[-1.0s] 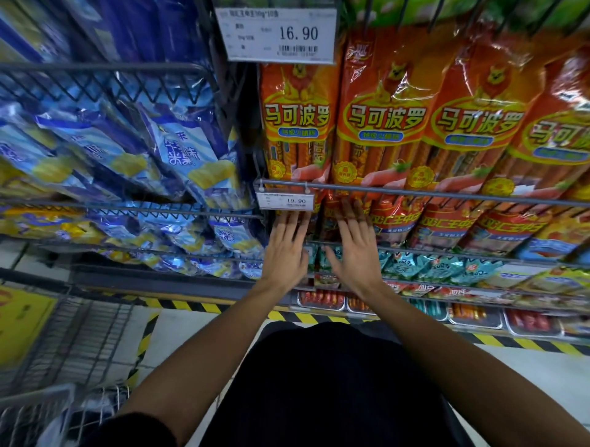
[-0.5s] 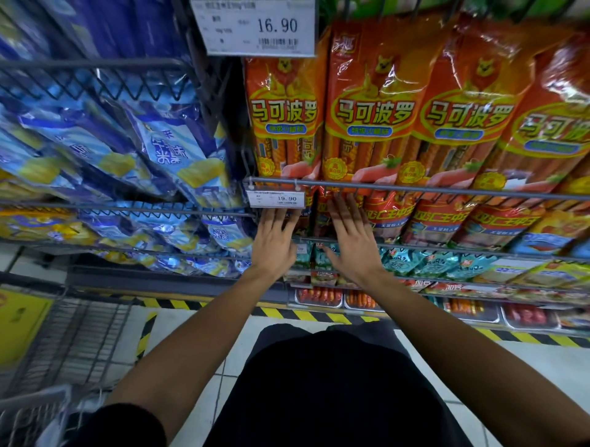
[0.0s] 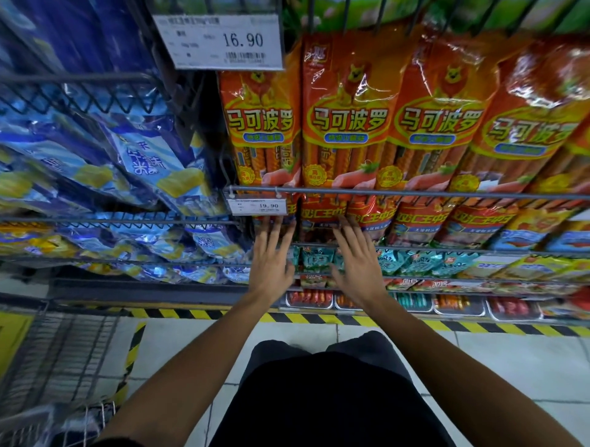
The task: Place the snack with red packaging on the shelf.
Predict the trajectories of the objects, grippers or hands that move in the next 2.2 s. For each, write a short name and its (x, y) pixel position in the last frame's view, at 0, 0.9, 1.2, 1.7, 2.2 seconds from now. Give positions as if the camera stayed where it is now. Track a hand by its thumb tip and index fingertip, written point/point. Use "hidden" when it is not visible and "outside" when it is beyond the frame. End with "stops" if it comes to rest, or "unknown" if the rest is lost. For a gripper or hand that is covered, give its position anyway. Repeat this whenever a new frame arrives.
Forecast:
left hand: (288, 260)/(290, 222) (369, 258)/(382, 221) (376, 253)/(386, 214) (420, 254)/(429, 219) (425, 253)/(434, 214)
right hand: (332, 261)/(339, 227) (400, 257)/(419, 232) (424, 254)/(433, 225) (471, 251)/(484, 217) (460, 261)/(464, 232)

